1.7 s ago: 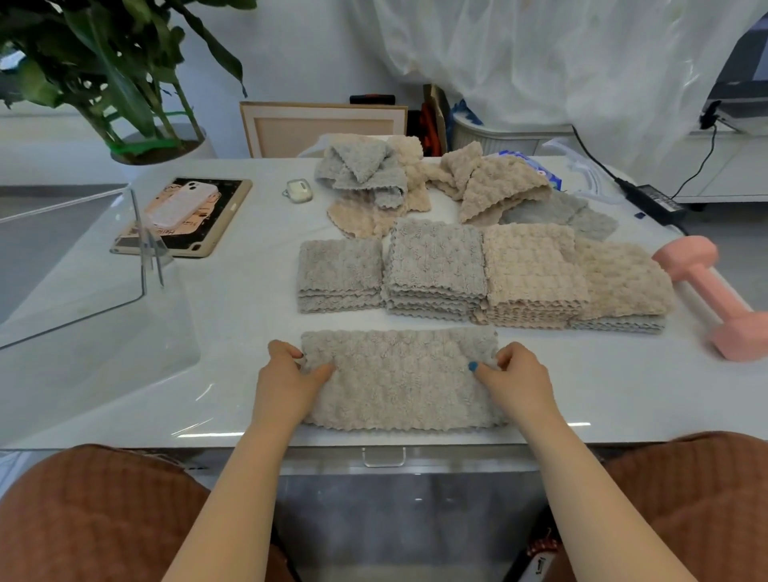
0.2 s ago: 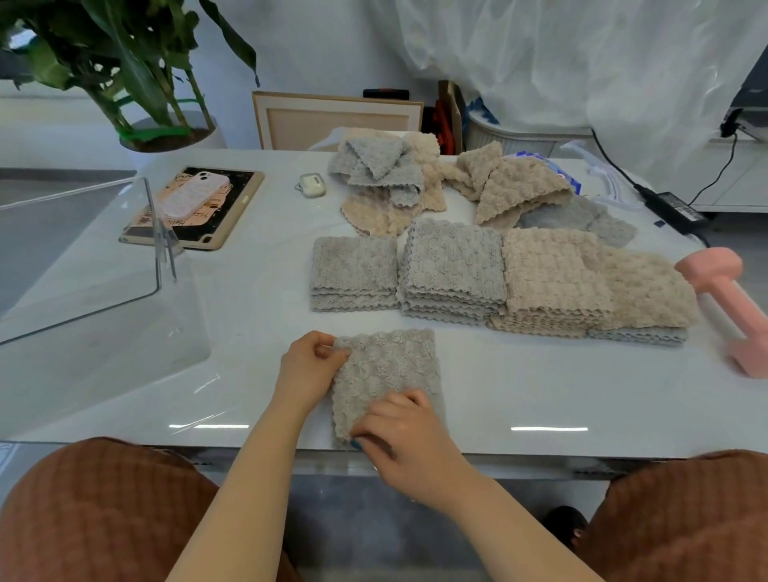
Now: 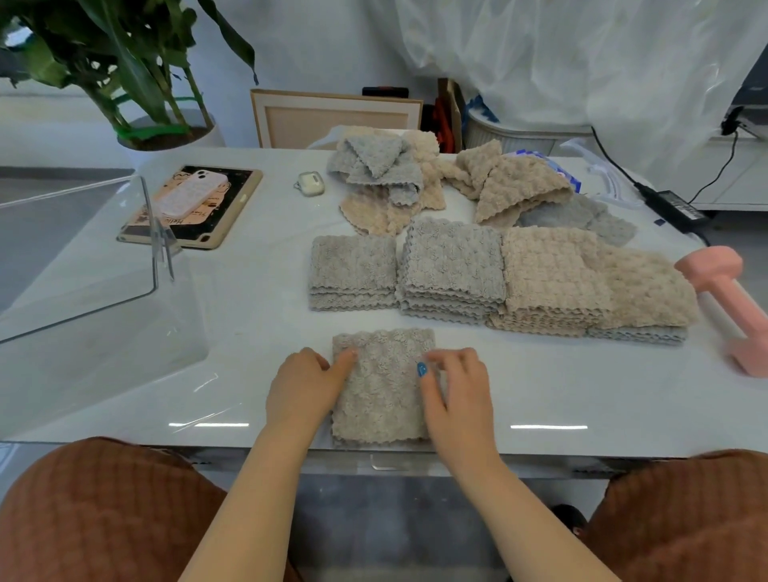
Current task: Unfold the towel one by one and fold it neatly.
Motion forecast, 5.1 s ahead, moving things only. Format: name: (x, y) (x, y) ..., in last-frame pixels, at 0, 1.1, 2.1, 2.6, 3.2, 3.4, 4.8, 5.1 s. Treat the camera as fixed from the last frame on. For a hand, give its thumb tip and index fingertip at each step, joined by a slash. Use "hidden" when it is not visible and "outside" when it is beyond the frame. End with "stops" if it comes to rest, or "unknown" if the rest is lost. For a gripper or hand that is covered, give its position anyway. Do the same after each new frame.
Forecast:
grey textured towel: (383, 386) (355, 249) (368, 252) stops
beige textured towel: (380, 211) (380, 211) (377, 206) (419, 172) (424, 189) (473, 247) (441, 393) (443, 391)
left hand: (353, 348)/(329, 370) (333, 255)/(323, 272) (390, 227)/(388, 241) (403, 164)/(411, 159) (387, 170)/(399, 164) (422, 303)/(434, 247) (362, 346)/(343, 345) (356, 334)/(353, 342)
right hand: (424, 368)/(424, 357) (383, 276)/(378, 267) (432, 253)/(427, 247) (433, 259)/(428, 249) (516, 182)/(511, 155) (572, 226)/(578, 197) (521, 365)/(531, 383) (514, 360)/(533, 371)

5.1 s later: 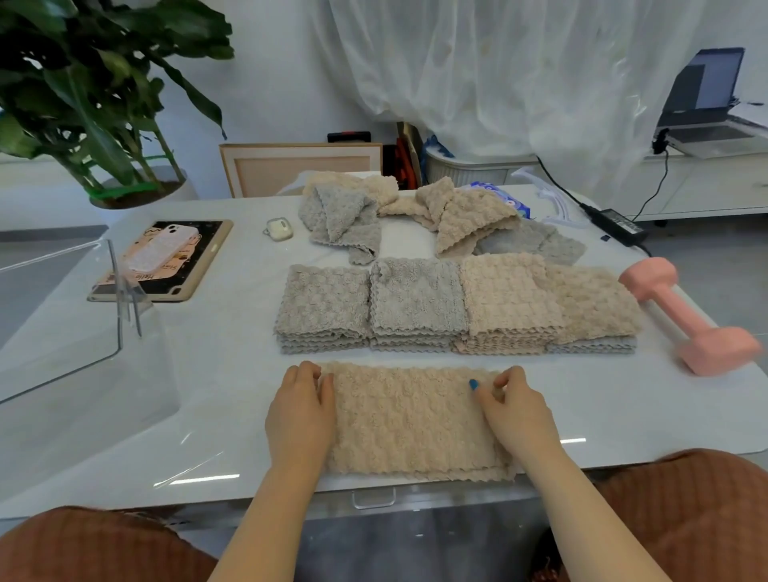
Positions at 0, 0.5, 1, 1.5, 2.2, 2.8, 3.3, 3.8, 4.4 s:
beige textured towel: (410, 420) (404, 419) (408, 425) (401, 421) (396, 405) (405, 420) (377, 424) (386, 352) (400, 418)
left hand: (323, 372)/(321, 380) (329, 374)/(320, 370) (323, 381)/(301, 373) (312, 362)/(306, 375) (468, 460)/(449, 420) (402, 432)/(415, 423) (333, 411)/(311, 385) (355, 386)/(345, 372) (375, 393)/(356, 397)
right hand: (476, 381)/(494, 391) (476, 390)/(491, 385) (455, 420)/(497, 389) (483, 388)/(481, 389) (493, 381)/(473, 382) (465, 391)/(459, 391) (388, 376)/(368, 351) (434, 369)/(429, 362) (420, 392)/(434, 396)

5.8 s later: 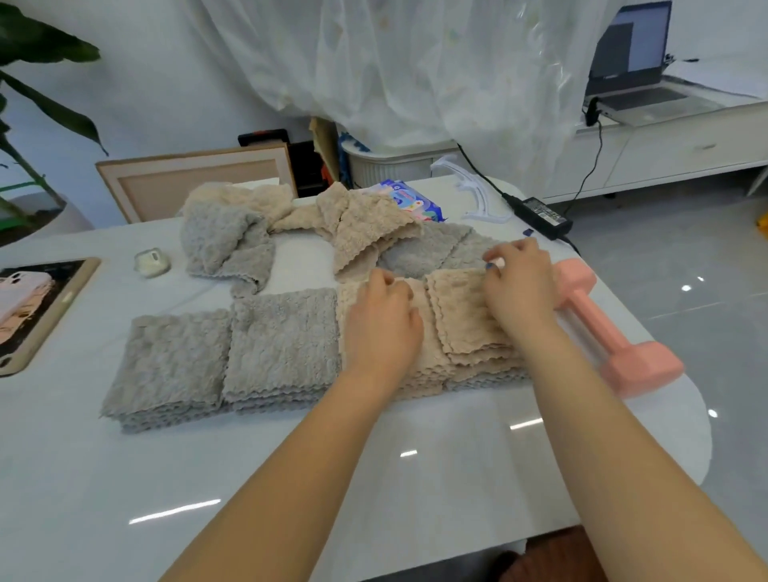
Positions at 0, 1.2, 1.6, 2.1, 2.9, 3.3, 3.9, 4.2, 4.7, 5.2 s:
beige textured towel: (466, 310) (455, 331) stops
grey textured towel: (439, 247) (295, 215) (278, 320) (224, 525) (179, 384) (251, 527) (266, 470) (267, 475) (272, 494) (267, 497)
left hand: (411, 301)/(404, 296) (290, 267)/(226, 232) (157, 380)/(141, 371) outside outside outside (121, 463)/(108, 482) (138, 453)/(130, 434) (114, 468)/(120, 481) (27, 500)/(36, 492)
right hand: (494, 266)/(485, 253) (275, 110)/(221, 123) (288, 276)/(256, 299) outside/(323, 571) (260, 477)/(184, 536) outside (336, 428)/(334, 430) (337, 418)/(338, 414) (338, 436)/(335, 453) (315, 502)/(346, 458)

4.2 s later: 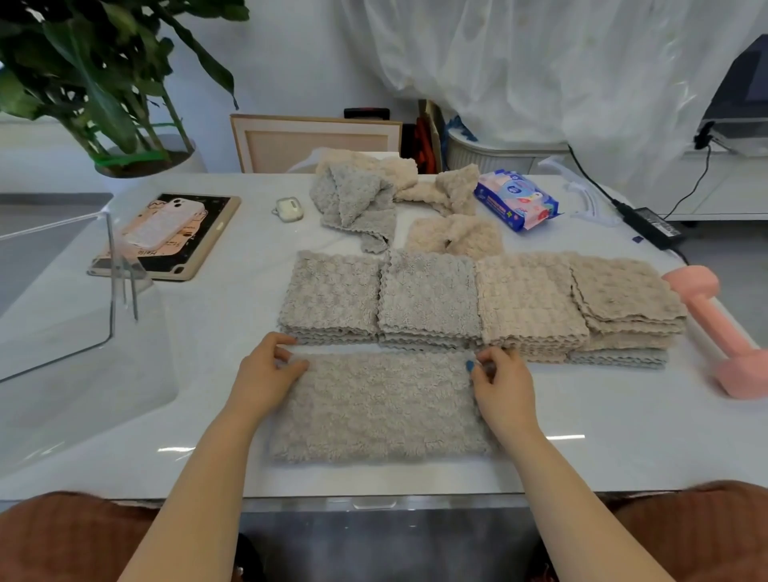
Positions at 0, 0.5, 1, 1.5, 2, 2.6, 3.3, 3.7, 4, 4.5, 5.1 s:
grey textured towel: (382, 406) (399, 418) (427, 407) (409, 410) (410, 420) (407, 418) (417, 414) (429, 423) (402, 419) (399, 424) (404, 404)
left hand: (307, 358)/(298, 342) (308, 361)/(313, 372) (303, 356)/(309, 352) (508, 471)/(504, 443) (525, 459)/(515, 471) (486, 503)/(492, 452) (512, 513)/(516, 490) (457, 474)/(468, 450) (353, 412)/(345, 382) (366, 406)/(354, 410) (417, 435)/(400, 382)
right hand: (473, 363)/(474, 361) (494, 372)/(492, 385) (579, 385)/(564, 371) (537, 401)/(530, 396) (547, 396)/(542, 410) (515, 402)/(496, 403) (550, 448)/(522, 410) (517, 448)/(509, 422) (419, 388)/(422, 386) (407, 399)/(416, 380) (441, 385)/(448, 384)

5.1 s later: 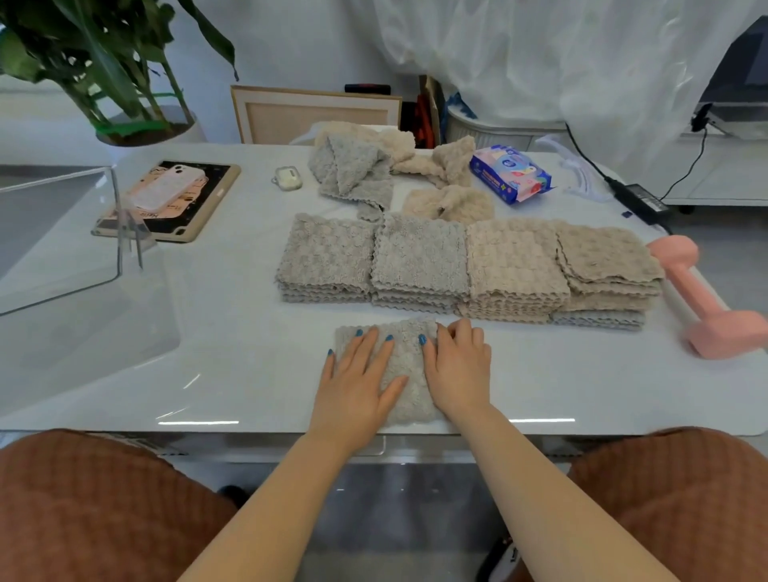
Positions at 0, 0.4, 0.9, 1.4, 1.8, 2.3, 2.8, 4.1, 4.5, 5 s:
grey textured towel: (396, 366) (394, 378) (339, 228) (335, 272) (329, 259) stops
beige textured towel: (448, 204) (448, 204) (448, 204) (448, 204) (448, 204) (448, 204) (431, 207) (227, 218) (184, 155) (373, 300)
bunch of grey and beige towels: (355, 163) (355, 163) (355, 163) (355, 163) (355, 163) (366, 165) (367, 189) (230, 251) (217, 246) (214, 253)
left hand: (404, 380)/(390, 336) (376, 376)/(349, 377) (294, 204)/(279, 186) (297, 265)/(306, 246) (339, 181)/(344, 175) (358, 171)/(382, 131) (369, 191)/(378, 184) (212, 271)/(179, 214) (225, 259)/(172, 221) (338, 297)/(353, 294)
right hand: (429, 340)/(436, 341) (411, 358)/(446, 373) (388, 237)/(376, 222) (369, 277)/(361, 247) (428, 195)/(430, 183) (445, 192)/(434, 163) (433, 205)/(424, 205) (258, 216)/(242, 210) (249, 141)/(238, 136) (415, 269)/(403, 267)

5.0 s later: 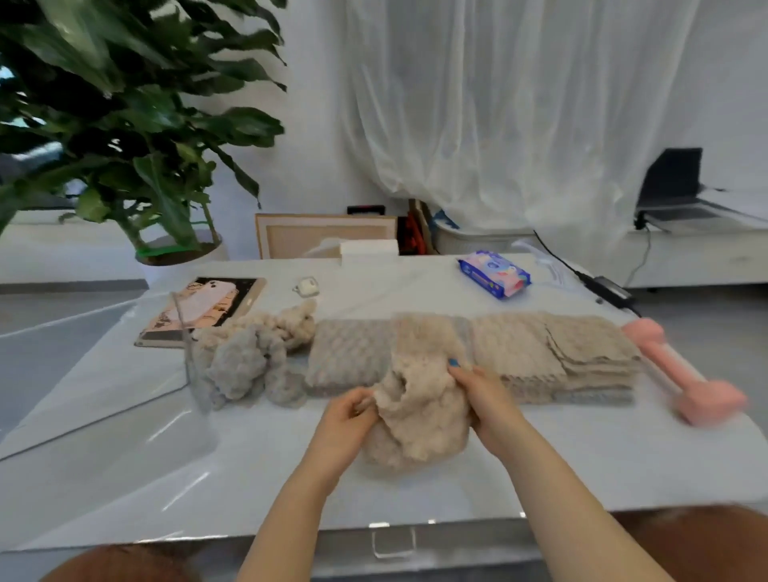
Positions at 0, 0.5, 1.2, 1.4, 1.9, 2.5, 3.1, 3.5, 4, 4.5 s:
beige textured towel: (419, 402) (450, 481) (456, 439) (444, 456) (431, 481) (424, 470) (429, 468) (428, 470) (434, 464) (434, 465)
left hand: (384, 399)/(397, 396) (395, 490)/(410, 439) (373, 457)/(386, 442) (369, 503)/(376, 448) (357, 455)/(348, 471) (359, 423)/(350, 426) (364, 438)/(355, 421) (356, 431)/(352, 427) (366, 407)/(359, 408) (373, 415)/(372, 413)
right hand: (444, 372)/(433, 370) (509, 445)/(495, 417) (558, 461)/(546, 463) (535, 470)/(526, 466) (518, 464)/(526, 467) (498, 437)/(485, 423) (487, 422)/(477, 414) (499, 427)/(492, 425) (506, 420)/(502, 414) (524, 456)/(507, 439)

